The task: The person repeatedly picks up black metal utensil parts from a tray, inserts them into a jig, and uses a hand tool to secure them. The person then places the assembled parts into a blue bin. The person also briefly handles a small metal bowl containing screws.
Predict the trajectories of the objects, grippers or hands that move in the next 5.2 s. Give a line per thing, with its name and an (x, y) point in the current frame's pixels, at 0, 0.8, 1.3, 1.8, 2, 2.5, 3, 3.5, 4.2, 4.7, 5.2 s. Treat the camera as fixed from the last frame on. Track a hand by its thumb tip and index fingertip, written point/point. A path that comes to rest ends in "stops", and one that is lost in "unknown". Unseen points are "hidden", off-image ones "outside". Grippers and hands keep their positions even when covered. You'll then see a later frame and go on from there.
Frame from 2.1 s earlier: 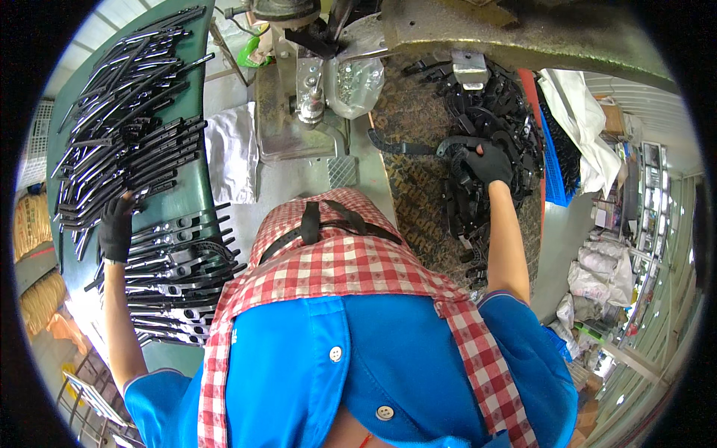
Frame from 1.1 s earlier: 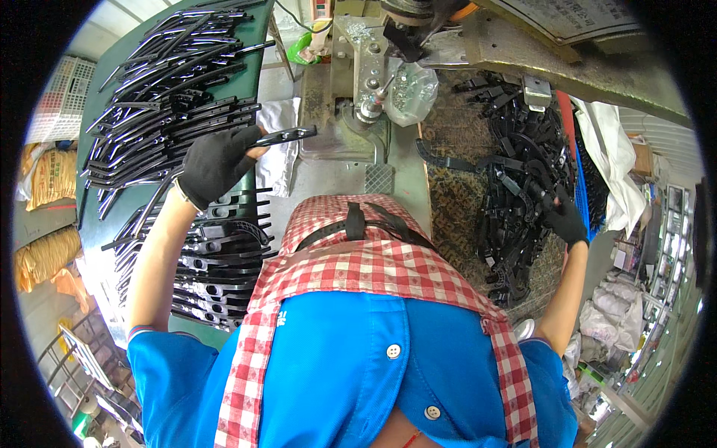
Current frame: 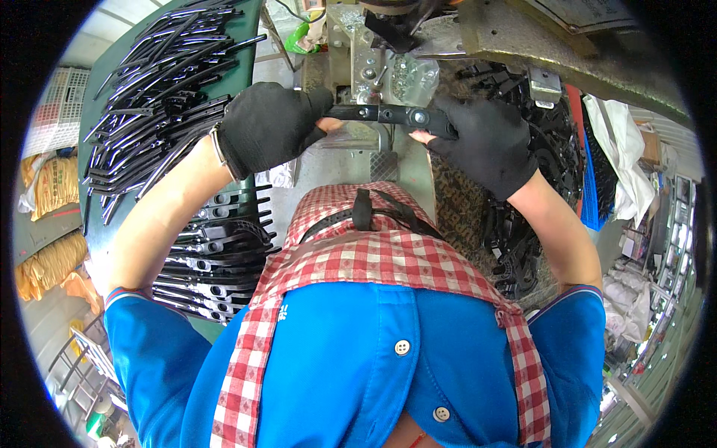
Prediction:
bent black metal tube: (263, 118) (267, 85) (276, 67) (243, 54) (246, 67) (239, 75) (255, 84) (227, 106) (173, 234) hidden hidden
black plastic strap piece: (441, 123) (443, 81) (445, 77) (430, 76) (432, 72) (423, 82) (438, 91) (398, 74) (227, 231) stops
bent black metal tube: hidden hidden hidden hidden hidden hidden hidden hidden hidden (153, 171) (213, 149)
black plastic strap piece: (448, 151) (448, 151) (448, 151) (448, 151) (448, 151) (448, 151) (448, 151) (448, 151) (448, 151) (448, 151) (507, 138)
left hand: (331, 124)/(315, 110) (337, 90)/(317, 78) (339, 79)/(322, 64) (333, 64)/(324, 44) (245, 73)/(229, 72) (273, 86)/(270, 56) (305, 89)/(301, 76) (310, 94)/(328, 71) (161, 198)/(156, 187) (152, 185)/(150, 170) (256, 147)/(270, 120)
right hand: (423, 142)/(441, 114) (417, 97)/(429, 74) (417, 99)/(427, 75) (434, 96)/(443, 80) (433, 80)/(440, 70) (425, 98)/(433, 85) (409, 122)/(407, 116) (399, 83)/(406, 72) (427, 62)/(423, 64) (425, 92)/(433, 82) (489, 137)/(493, 129)

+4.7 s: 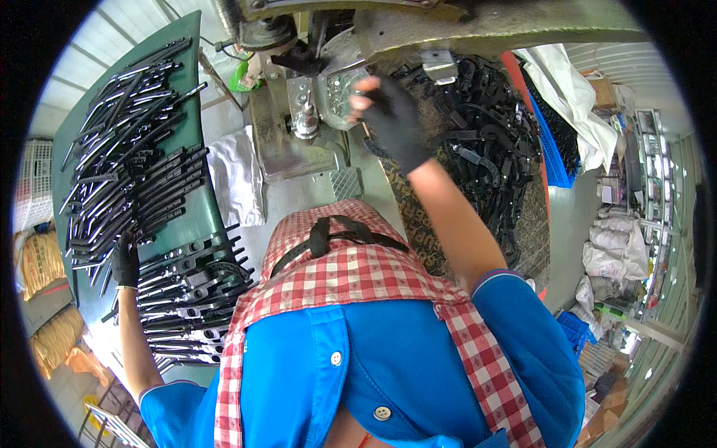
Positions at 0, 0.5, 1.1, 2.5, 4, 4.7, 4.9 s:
bent black metal tube: (129, 233) (181, 199) (228, 175) (209, 123) (161, 218) (167, 291) hidden
black plastic strap piece: (383, 153) (449, 126) (392, 134) (363, 86) (256, 177) (209, 274) (209, 274)
left hand: (130, 246)/(126, 232) (216, 192)/(222, 164) (279, 174)/(282, 144) (288, 110)/(286, 90) (193, 208)/(199, 195) (128, 252)/(120, 242) (128, 239)/(123, 229)
right hand: (356, 104)/(362, 92) (433, 130)/(436, 121) (383, 124)/(382, 128) (364, 63)/(370, 77) (336, 104)/(342, 97) (340, 73)/(333, 75) (328, 83)/(327, 87)

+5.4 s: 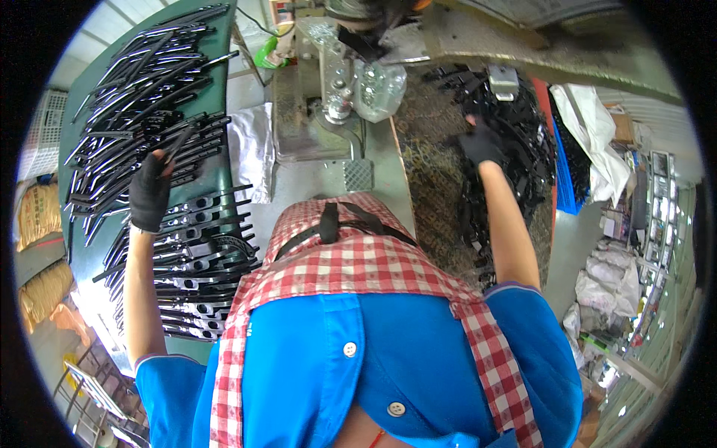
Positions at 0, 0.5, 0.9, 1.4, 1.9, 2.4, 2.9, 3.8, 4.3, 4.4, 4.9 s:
bent black metal tube: (155, 174) (227, 145) (241, 150) (235, 151) (242, 100) (246, 98) (238, 99) (158, 208) (163, 260) hidden hidden
black plastic strap piece: (476, 134) (477, 133) (442, 125) (419, 133) (422, 92) (408, 101) (406, 96) (270, 179) (214, 247) stops
bent black metal tube: hidden hidden hidden hidden hidden hidden hidden hidden hidden (116, 215) (128, 205)
left hand: (167, 169)/(162, 153) (283, 143)/(266, 134) (309, 145)/(286, 143) (306, 149)/(284, 145) (314, 99)/(295, 87) (318, 99)/(294, 100) (292, 103)/(280, 84) (189, 196)/(197, 180) (140, 207)/(133, 202) (132, 211)/(127, 199) (138, 210)/(133, 192)
right hand: (458, 134)/(464, 120) (497, 128)/(486, 125) (447, 129)/(440, 109) (405, 128)/(395, 121) (410, 90)/(402, 92) (405, 85)/(397, 96) (388, 121)/(381, 113) (366, 90)/(376, 88) (372, 67)/(374, 67) (364, 67)/(371, 71) (369, 95)/(373, 88)

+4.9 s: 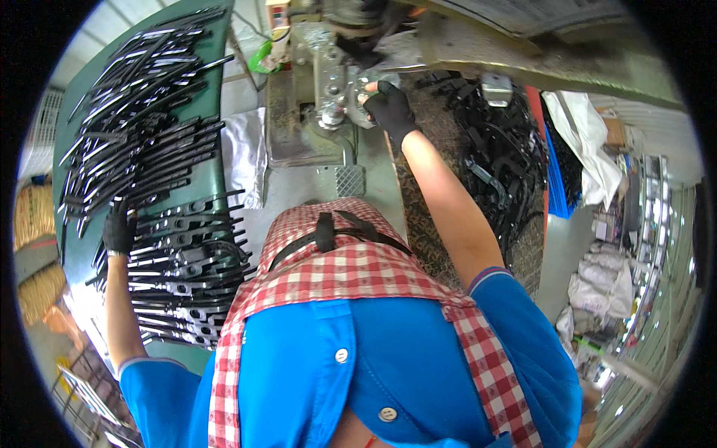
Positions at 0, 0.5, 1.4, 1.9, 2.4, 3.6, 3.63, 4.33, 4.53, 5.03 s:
bent black metal tube: (121, 209) (171, 179) (222, 153) (234, 127) (230, 102) (216, 106) (222, 102) (148, 279) (148, 273) hidden
black plastic strap piece: hidden (483, 139) (407, 121) (411, 100) (409, 84) (382, 85) (395, 84) (202, 256) (204, 250) (204, 250)
left hand: (131, 215)/(126, 197) (216, 171)/(222, 150) (286, 149)/(276, 130) (298, 120)/(286, 111) (302, 96)/(288, 87) (315, 103)/(316, 73) (315, 100)/(319, 72) (158, 273)/(158, 259) (145, 247)/(145, 245) (145, 206)/(145, 187)
right hand: (361, 101)/(365, 93) (464, 133)/(477, 125) (401, 110)/(388, 119) (402, 89)/(404, 96) (408, 78)/(405, 88) (362, 97)/(368, 92) (363, 97)/(367, 92) (369, 85)/(371, 86) (373, 74)/(373, 72) (369, 85)/(373, 84)

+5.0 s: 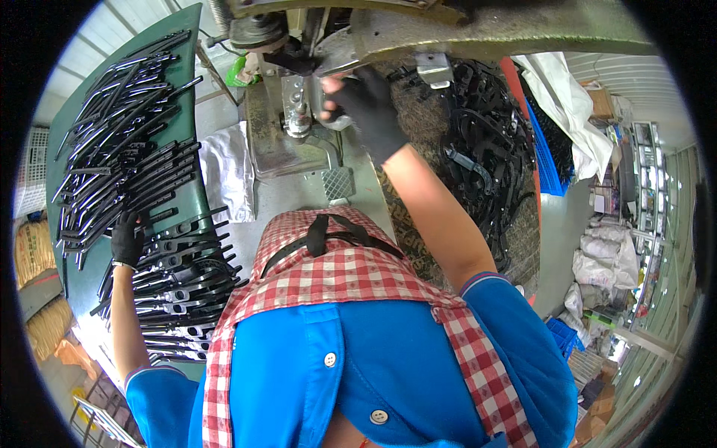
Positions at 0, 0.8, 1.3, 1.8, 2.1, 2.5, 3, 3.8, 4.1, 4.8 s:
bent black metal tube: (125, 226) (191, 180) (199, 196) (206, 194) (199, 139) (199, 116) (195, 116) (193, 156) (139, 287) (147, 282)
black plastic strap piece: hidden (430, 141) (391, 140) (372, 140) (371, 93) (362, 85) (357, 101) (334, 95) (193, 272) (192, 269)
left hand: (138, 231)/(135, 213) (228, 180)/(227, 159) (252, 193)/(228, 188) (261, 185)/(235, 185) (257, 132)/(230, 129) (256, 112)/(236, 107) (258, 116)/(242, 104) (226, 147)/(230, 125) (153, 272)/(154, 261) (138, 221)/(133, 209)
right hand: (330, 89)/(336, 87) (418, 155)/(430, 130) (366, 161)/(383, 135) (353, 169)/(366, 140) (343, 119)/(360, 91) (338, 120)/(363, 101) (336, 112)/(345, 84) (332, 101)/(336, 93) (336, 95)/(338, 88) (322, 84)/(320, 81)

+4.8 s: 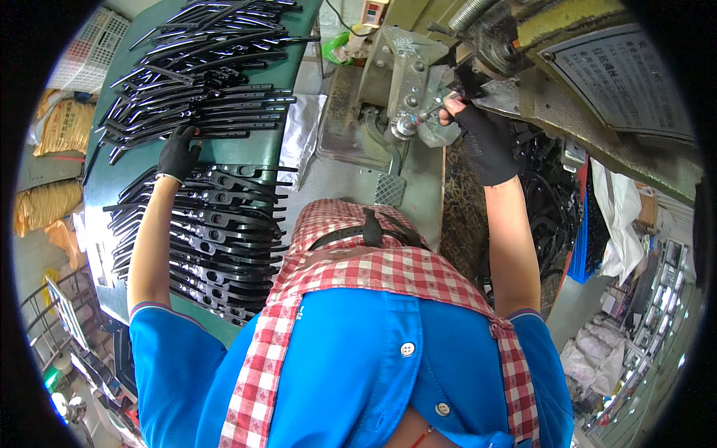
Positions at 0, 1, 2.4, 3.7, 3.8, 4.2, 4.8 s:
bent black metal tube: (179, 136) (251, 132) (310, 113) (312, 87) (314, 88) (316, 91) (162, 203)
black plastic strap piece: hidden (552, 199) (489, 145) (479, 127) (479, 126) (482, 105) (235, 200)
left hand: (196, 143)/(195, 129) (280, 136)/(283, 115) (373, 127)/(348, 114) (372, 115)/(353, 92) (370, 118)/(352, 96) (374, 112)/(386, 85) (174, 194)/(174, 192)
right hand: (450, 103)/(447, 99) (538, 190)/(540, 192) (481, 134)/(463, 142) (454, 138)/(450, 134) (446, 130)/(443, 128) (430, 119)/(434, 111) (454, 100)/(451, 101)

